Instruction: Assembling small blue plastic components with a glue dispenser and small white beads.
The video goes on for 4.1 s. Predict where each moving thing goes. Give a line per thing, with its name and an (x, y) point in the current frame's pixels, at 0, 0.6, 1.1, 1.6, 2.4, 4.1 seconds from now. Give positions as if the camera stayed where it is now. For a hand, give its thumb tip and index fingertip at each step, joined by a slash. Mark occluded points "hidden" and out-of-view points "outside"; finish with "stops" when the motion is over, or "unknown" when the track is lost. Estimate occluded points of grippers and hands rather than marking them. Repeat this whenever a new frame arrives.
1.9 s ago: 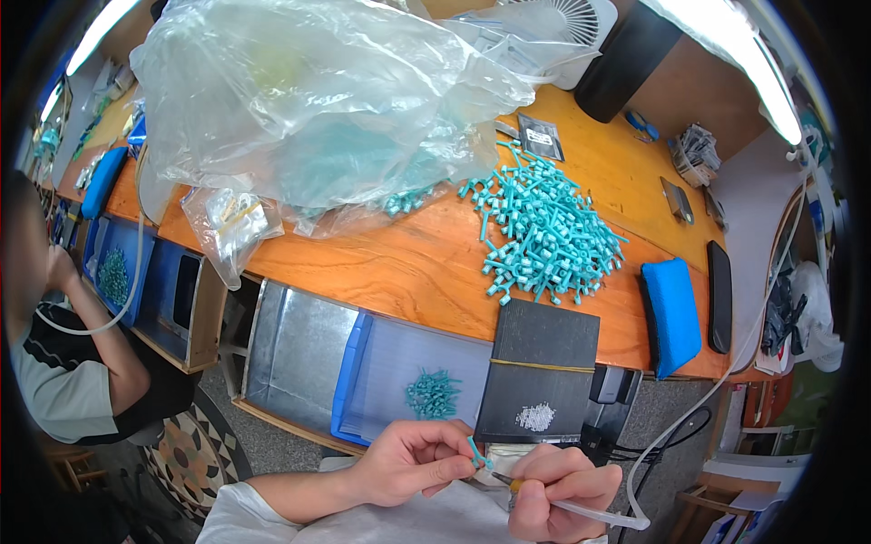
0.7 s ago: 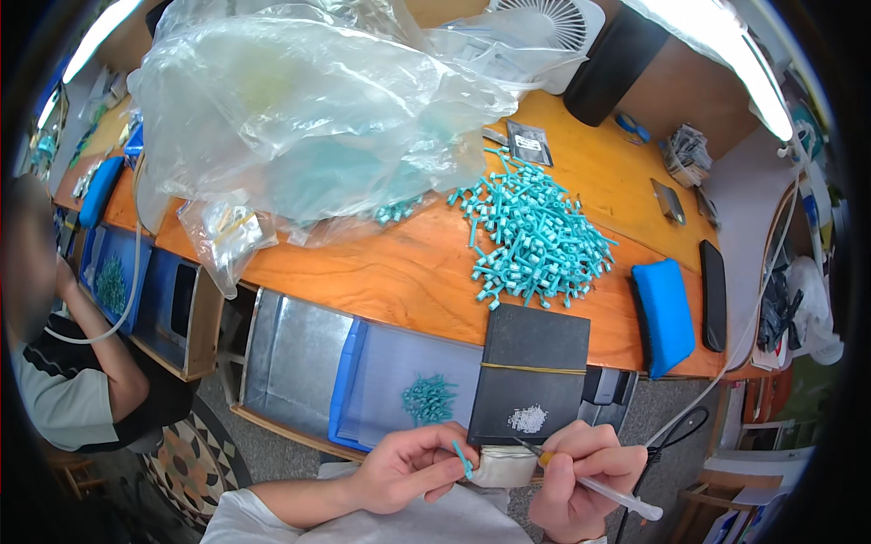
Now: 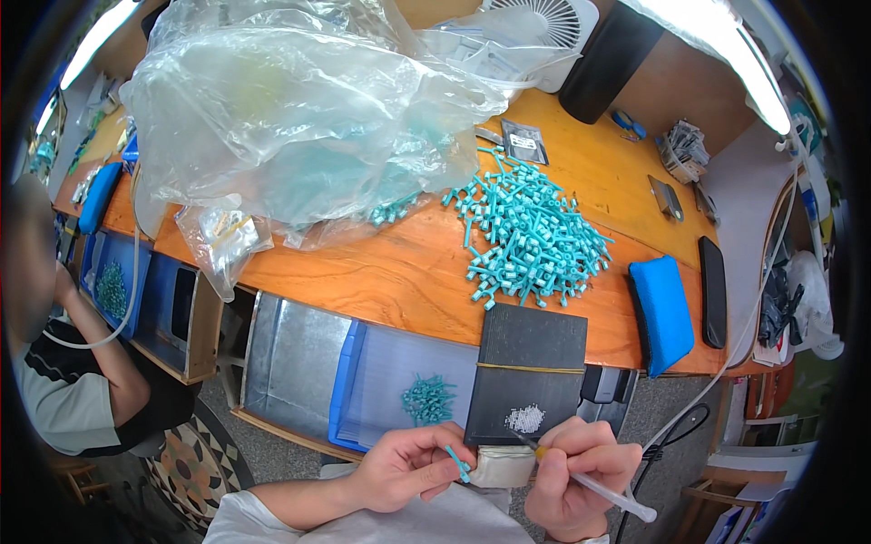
yellow-tipped dispenser pen with clear tube: (555, 462) (518, 512) (516, 512) (550, 492) (555, 467) (535, 485)
small teal plastic component: (459, 464) (462, 473) (465, 475) (467, 472) (465, 458) (485, 459)
right hand: (547, 456)/(582, 459) (502, 512)/(530, 521) (500, 510)/(529, 521) (530, 490)/(566, 494) (552, 463)/(586, 464) (527, 479)/(563, 478)

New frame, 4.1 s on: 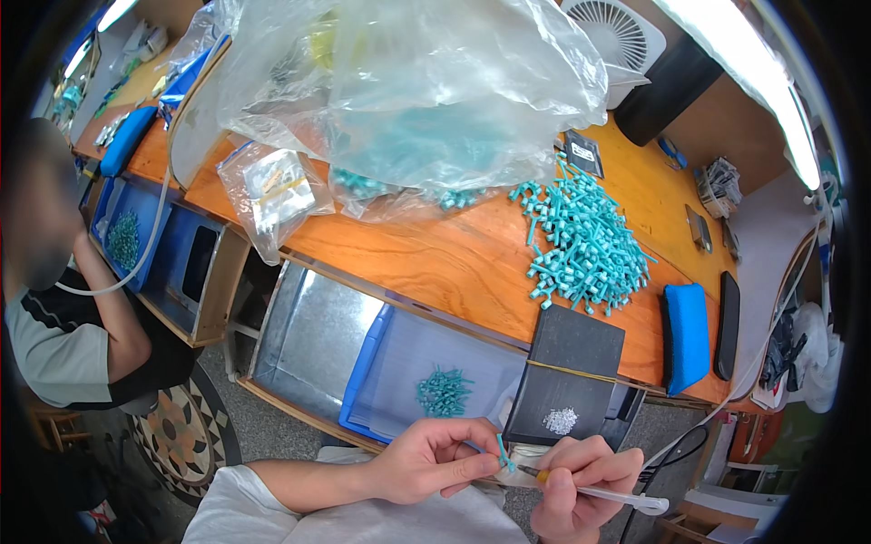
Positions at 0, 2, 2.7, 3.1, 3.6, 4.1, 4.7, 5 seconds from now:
yellow-tipped dispenser pen with clear tube: (559, 483) (582, 466) (560, 483) (557, 483) (586, 459) (561, 489) stops
right hand: (551, 476)/(586, 477) (576, 456)/(605, 461) (551, 477)/(584, 478) (547, 472)/(580, 477) (584, 447)/(609, 455) (552, 480)/(588, 482) (553, 479)/(585, 483) (547, 478)/(579, 481)

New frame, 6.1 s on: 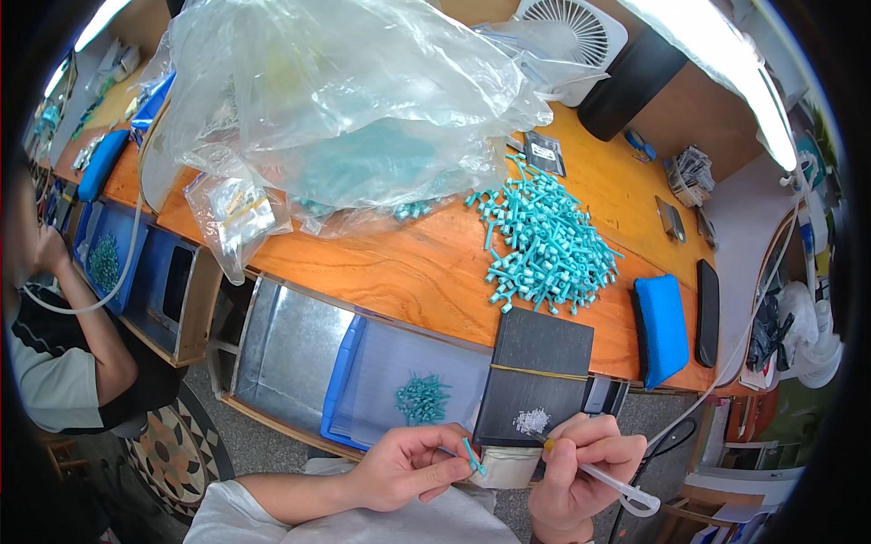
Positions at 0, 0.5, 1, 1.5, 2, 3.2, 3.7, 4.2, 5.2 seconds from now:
yellow-tipped dispenser pen with clear tube: (563, 453) (537, 489) (537, 488) (536, 489) (536, 488) (535, 491) (534, 489) (542, 487) (547, 497)
right hand: (564, 441)/(588, 450) (529, 484)/(563, 483) (529, 479)/(563, 483) (526, 483)/(561, 484) (529, 482)/(564, 483) (531, 487)/(566, 486) (526, 483)/(563, 484) (540, 481)/(574, 481) (538, 495)/(575, 496)

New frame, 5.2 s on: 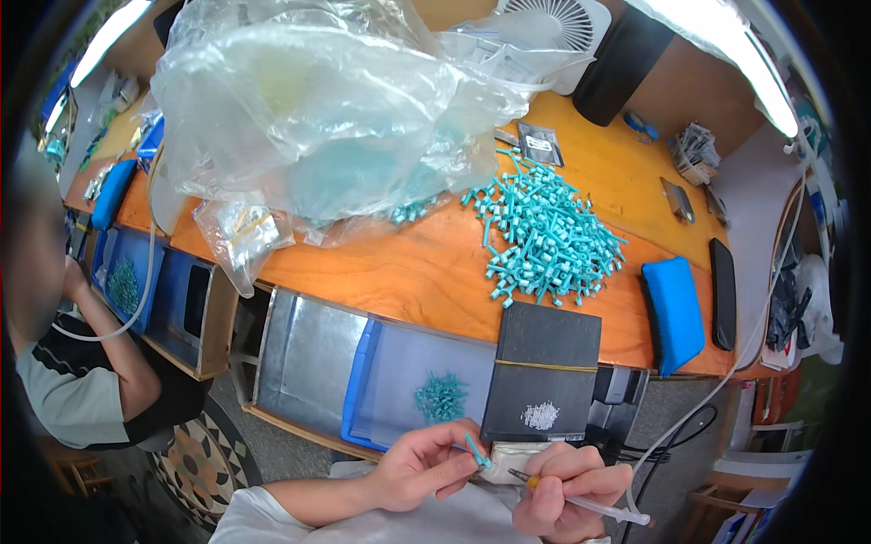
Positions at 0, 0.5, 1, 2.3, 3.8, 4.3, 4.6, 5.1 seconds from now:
yellow-tipped dispenser pen with clear tube: (550, 490) (556, 485) (553, 486) (551, 482) (530, 514) (584, 458) (569, 440) (568, 441)
left hand: (468, 463)/(484, 461) (418, 392)/(413, 388) (420, 391)/(415, 390) (470, 302)/(460, 302) unknown
right hand: (541, 488)/(578, 489) (558, 479)/(585, 480) (554, 486)/(581, 481) (544, 478)/(569, 480) (499, 512)/(508, 496) (572, 460)/(593, 448) (562, 431)/(591, 430) (559, 432)/(589, 433)

